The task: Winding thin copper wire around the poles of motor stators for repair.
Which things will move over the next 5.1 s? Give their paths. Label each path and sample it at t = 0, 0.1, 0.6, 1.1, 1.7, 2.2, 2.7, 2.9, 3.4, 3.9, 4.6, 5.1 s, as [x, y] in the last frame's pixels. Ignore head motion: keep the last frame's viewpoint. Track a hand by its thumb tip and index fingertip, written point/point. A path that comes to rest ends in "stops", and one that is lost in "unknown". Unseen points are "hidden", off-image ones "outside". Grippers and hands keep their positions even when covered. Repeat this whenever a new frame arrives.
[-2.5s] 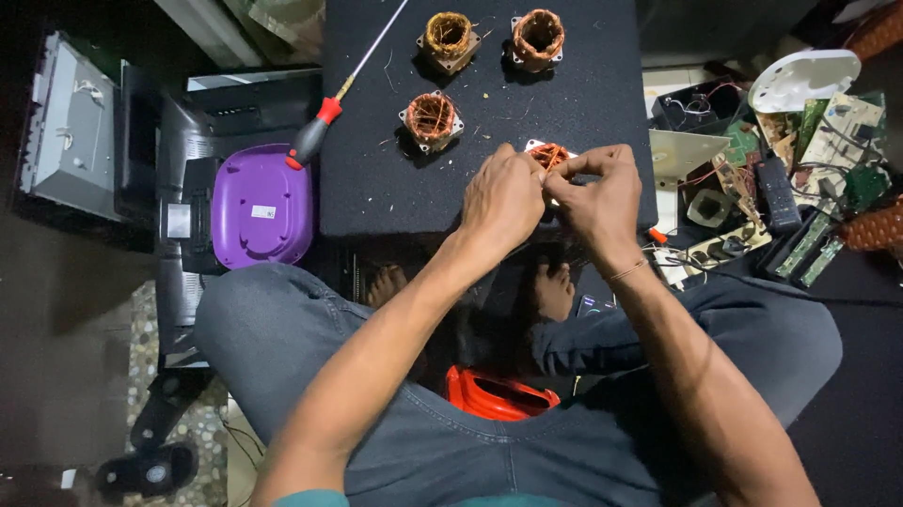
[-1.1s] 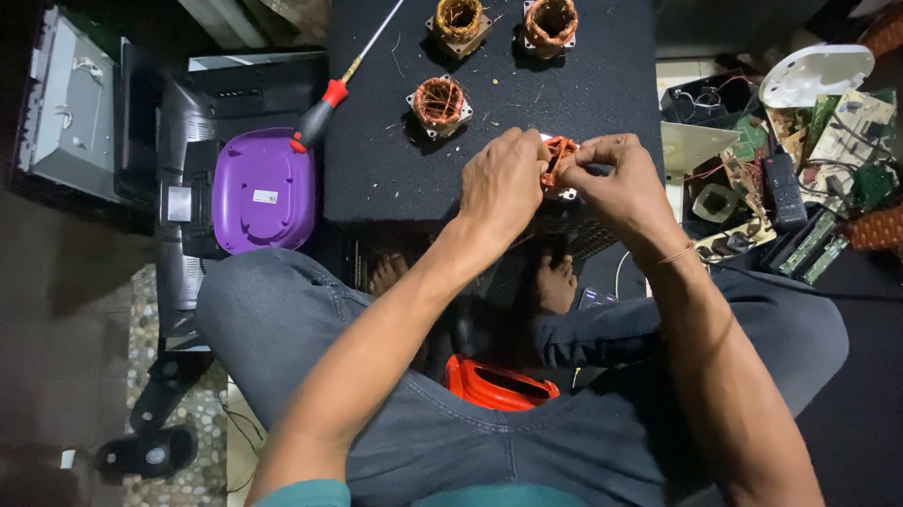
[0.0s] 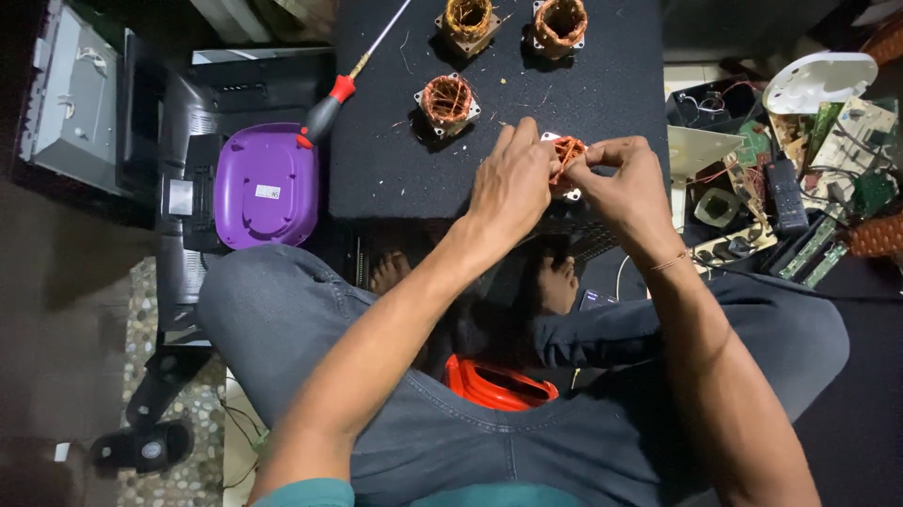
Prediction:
motor stator with orange copper windings: [566, 163] [565, 163] [565, 166] [572, 163] [580, 150] [579, 153] [579, 154] [584, 150] [585, 153] [589, 150] [583, 142] [586, 142]
left hand: [551, 163]/[545, 171] [552, 166]/[547, 173] [554, 155]/[558, 159] [556, 163]/[562, 164] [556, 146]/[557, 150] [538, 152]/[548, 145] [550, 155]/[564, 157] [574, 164]/[577, 160] [566, 171]/[569, 155] [569, 171]/[579, 160] [567, 152]/[575, 150] [572, 144]/[569, 159]
right hand: [569, 169]/[572, 167] [574, 168]/[579, 166] [576, 167]/[576, 190] [592, 164]/[608, 167] [606, 138]/[618, 141] [617, 146]/[625, 142] [600, 162]/[622, 143] [601, 160]/[603, 138] [598, 166]/[604, 160] [614, 138]/[615, 145] [601, 144]/[607, 144] [601, 148]/[606, 140]

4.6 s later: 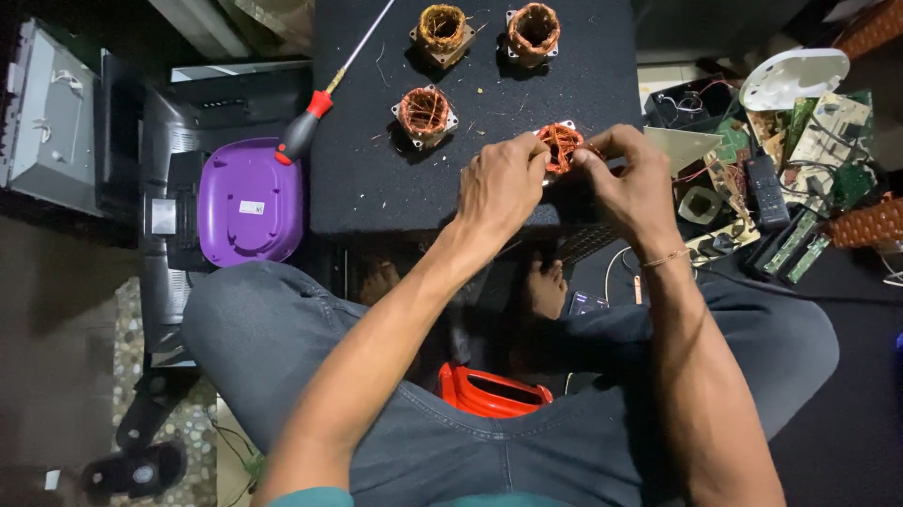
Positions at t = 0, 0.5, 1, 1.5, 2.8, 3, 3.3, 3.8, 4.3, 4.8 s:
right hand: [577, 151]/[583, 150] [578, 154]/[582, 147] [591, 135]/[590, 136] [602, 143]/[607, 151] [556, 251]/[559, 249] [597, 184]/[599, 167] [584, 165]/[593, 145] [583, 160]/[581, 150] [579, 164]/[569, 154] [584, 170]/[574, 155]

